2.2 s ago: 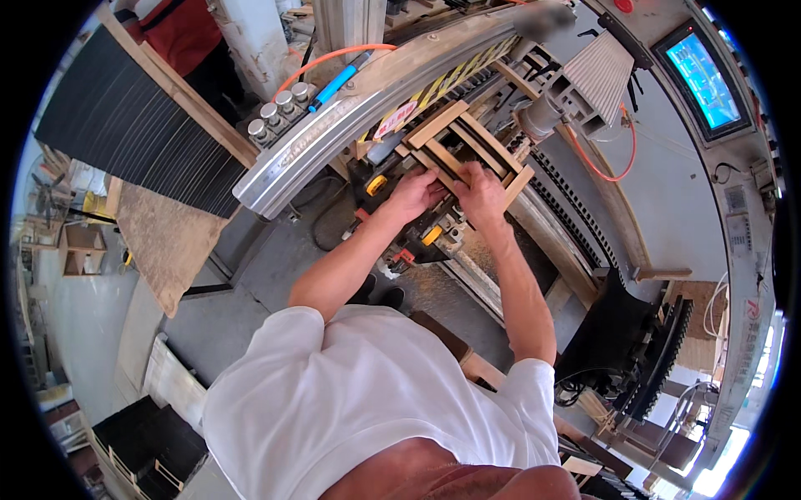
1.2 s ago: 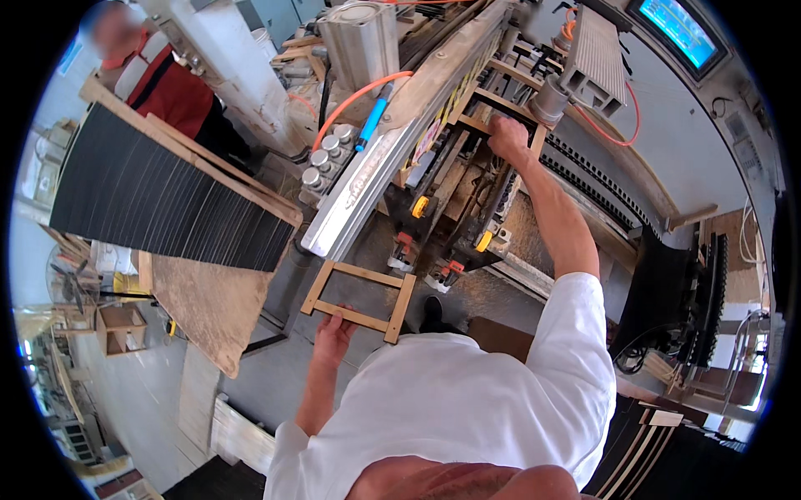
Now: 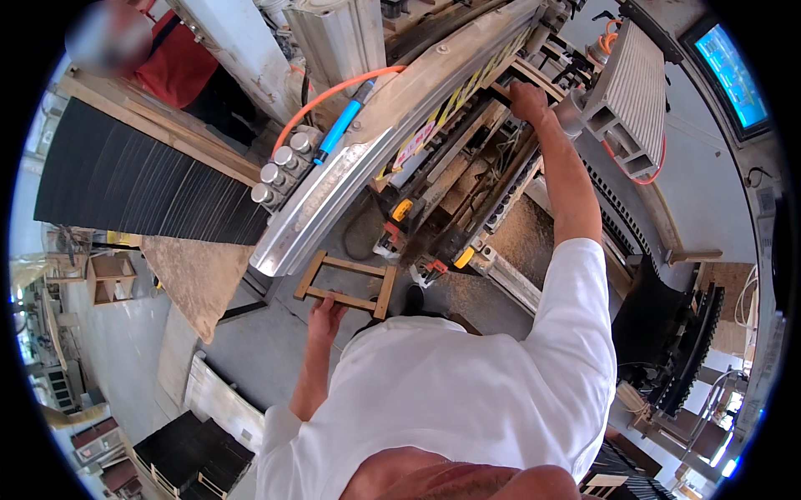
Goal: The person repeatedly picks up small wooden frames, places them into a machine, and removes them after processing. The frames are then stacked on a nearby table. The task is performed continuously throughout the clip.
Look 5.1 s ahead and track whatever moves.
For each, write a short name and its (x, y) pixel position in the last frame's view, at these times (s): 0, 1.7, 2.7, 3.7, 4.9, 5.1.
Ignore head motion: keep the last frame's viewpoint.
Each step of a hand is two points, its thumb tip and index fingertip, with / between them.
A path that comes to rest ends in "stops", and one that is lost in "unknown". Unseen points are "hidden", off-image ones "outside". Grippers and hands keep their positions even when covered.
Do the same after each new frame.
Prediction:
small wooden frame: (347, 284) (165, 302) (43, 154) hidden hidden hidden
small wooden frame: (528, 82) (525, 88) (524, 93) (524, 93) (508, 118) (490, 162)
small wooden frame: hidden hidden hidden outside (556, 224) (519, 173)
left hand: (329, 294)/(334, 291) (157, 350)/(156, 330) unknown
right hand: (516, 100)/(514, 95) (522, 103)/(522, 91) (465, 262)/(469, 257) outside (540, 263)/(549, 250) (511, 203)/(514, 190)

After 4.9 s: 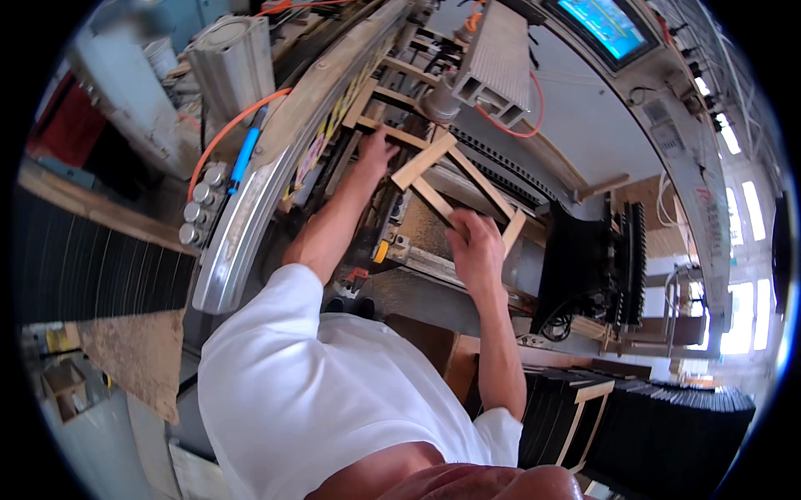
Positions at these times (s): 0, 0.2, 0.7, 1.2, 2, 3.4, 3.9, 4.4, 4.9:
small wooden frame: (394, 116) (386, 159) (377, 194) (339, 295) (279, 322) (305, 316) (303, 311) (296, 316) (296, 326)
small wooden frame: (459, 196) (411, 159) (388, 144) (396, 116) (407, 86) hidden hidden (395, 108) (403, 92)
left hand: (387, 127)/(389, 133) (372, 171)/(378, 167) (358, 200)/(361, 191) (315, 303)/(319, 285) (265, 335)/(265, 320) (277, 319)/(278, 312) (278, 313)/(277, 306) (274, 321)/(274, 316) (280, 324)/(283, 321)
right hand: (456, 235)/(460, 220) (413, 191)/(413, 179) (392, 178)/(395, 163) (394, 139)/(392, 127) (401, 100)/(396, 92) (380, 93)/(381, 86) (377, 115)/(379, 107) (429, 136)/(448, 127) (433, 134)/(453, 122)

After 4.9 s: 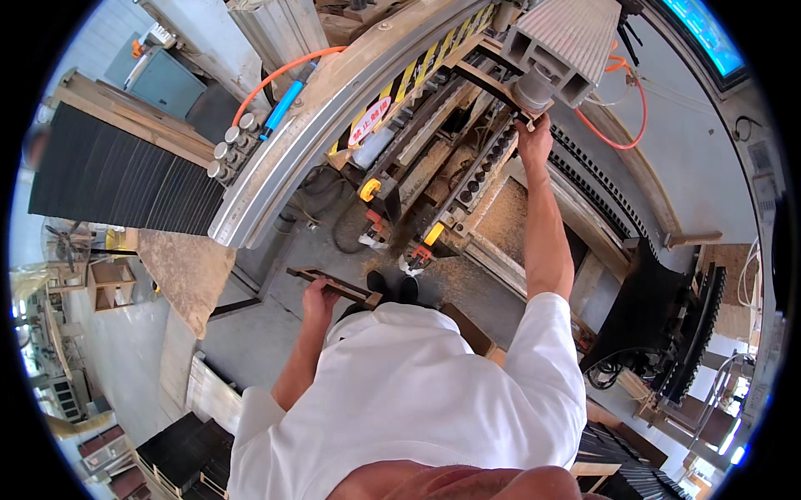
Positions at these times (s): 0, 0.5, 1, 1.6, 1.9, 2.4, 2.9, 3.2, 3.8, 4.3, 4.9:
small wooden frame: (333, 286) (325, 297) (326, 307) (318, 294) (269, 291) (44, 254) (58, 109) hidden hidden hidden hidden
small wooden frame: (498, 75) (499, 70) (500, 66) (509, 70) (514, 69) (502, 57) (500, 72) stops
left hand: (323, 280)/(327, 279) (316, 298)/(318, 294) (321, 304)/(322, 304) (317, 290)/(315, 286) (264, 308)/(257, 300) (38, 311)/(37, 293) unknown
right hand: (519, 122)/(542, 112) (476, 87)/(476, 76) (486, 75)/(485, 72) (492, 76)/(493, 70) (489, 79)/(490, 72) (468, 55)/(472, 51) (363, 253)/(366, 242) (375, 275)/(381, 265) (404, 366)/(409, 357) (465, 486)/(486, 498) outside

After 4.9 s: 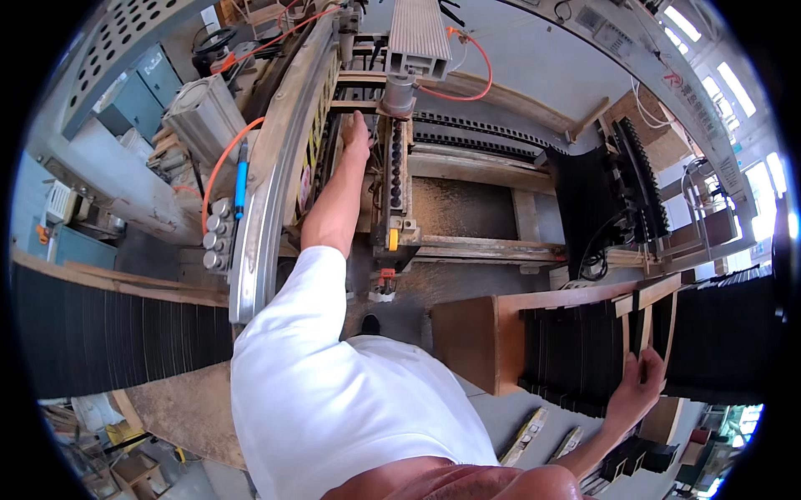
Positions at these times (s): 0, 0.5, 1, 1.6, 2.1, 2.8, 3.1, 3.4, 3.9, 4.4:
small wooden frame: (363, 92) (357, 107) (354, 163) (349, 266) (305, 339) (331, 319) (330, 329) (306, 341) (205, 457) hidden
small wooden frame: (655, 331) (478, 206) (368, 156) (357, 124) (362, 90) (352, 93) (344, 97) (354, 90) stops
left hand: (356, 112)/(362, 122) (347, 118)/(344, 124) (361, 187)/(358, 175) (332, 295)/(332, 282) (301, 361)/(301, 353) (325, 337)/(325, 332) (328, 342)/(327, 338) (306, 353)/(301, 349) (208, 473)/(194, 459) unknown
right hand: (633, 357)/(643, 351) (469, 239)/(471, 230) (369, 180)/(367, 170) (358, 146)/(355, 138) (361, 108)/(357, 106) (357, 105)/(353, 104) (355, 103)/(351, 100) (354, 103)/(352, 98) (351, 101)/(346, 86) (333, 123)/(334, 118)

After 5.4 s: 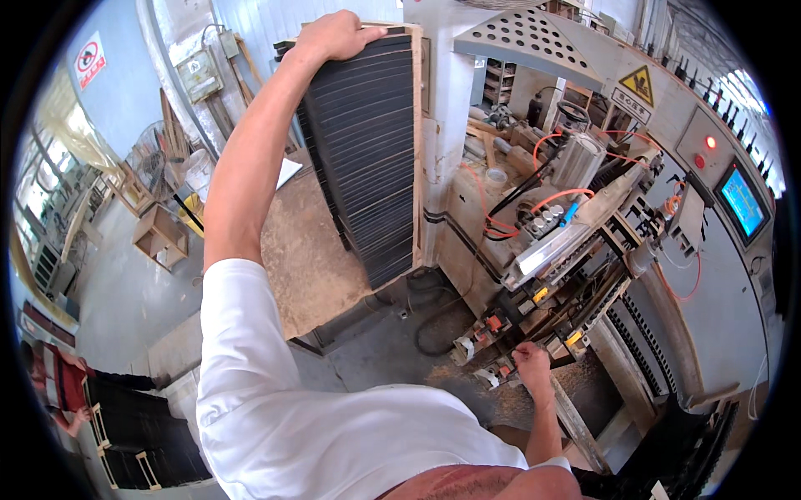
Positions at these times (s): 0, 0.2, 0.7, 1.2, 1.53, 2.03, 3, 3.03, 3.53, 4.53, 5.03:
small wooden frame: (621, 240) (621, 240) (621, 240) (621, 240) (621, 240) (614, 256) (560, 321) (554, 324) (481, 342) (467, 348) (465, 358)
small wooden frame: hidden hidden outside outside outside (646, 332) (610, 259) (609, 259) (613, 252) (621, 233) (618, 235)
left hand: (383, 30)/(359, 35) (385, 33)/(358, 37) (419, 38)/(409, 18) (598, 299)/(596, 303) (610, 251)/(602, 257) (603, 257)/(598, 262) (522, 313)/(529, 315) (513, 319)/(520, 321) (441, 340)/(450, 342) (433, 347)/(440, 350) (434, 355)/(441, 359)
right hand: (518, 354)/(520, 352) (518, 375)/(521, 371) (555, 397)/(566, 386) outside outside (631, 353)/(638, 343) (604, 272)/(603, 265) (604, 272)/(604, 264) (603, 258)/(602, 246) (612, 240)/(610, 236) (612, 247)/(610, 234)

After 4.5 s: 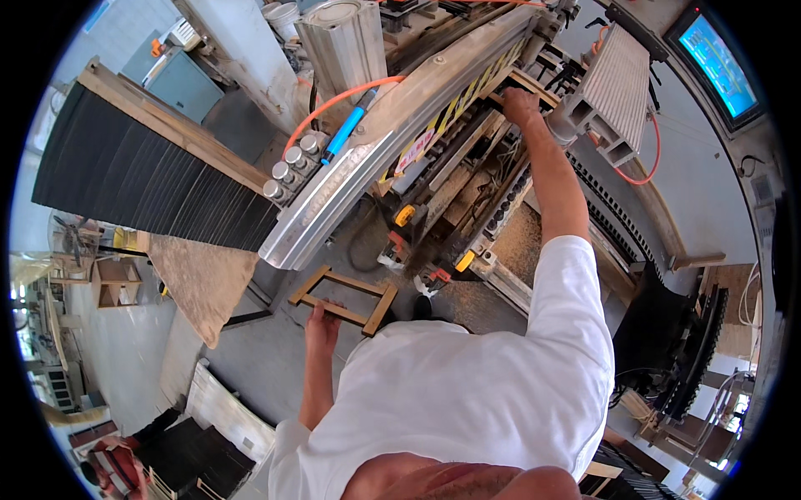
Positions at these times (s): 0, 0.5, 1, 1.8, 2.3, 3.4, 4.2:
small wooden frame: (343, 299) (352, 303) (359, 294) (311, 323) (252, 313) (226, 259) (231, 261)
small wooden frame: (523, 95) (523, 97) (521, 91) (519, 95) (521, 103) hidden (506, 137)
left hand: (317, 302)/(327, 301) (329, 304)/(339, 305) (339, 294)/(346, 293) (300, 323)/(304, 320) (240, 320)/(241, 319) (253, 256)/(255, 254) (358, 292)/(361, 293)
right hand: (512, 106)/(508, 101) (518, 112)/(513, 97) (512, 104)/(504, 95) (522, 111)/(517, 93) (506, 91)/(519, 77) (413, 375)/(419, 376) outside

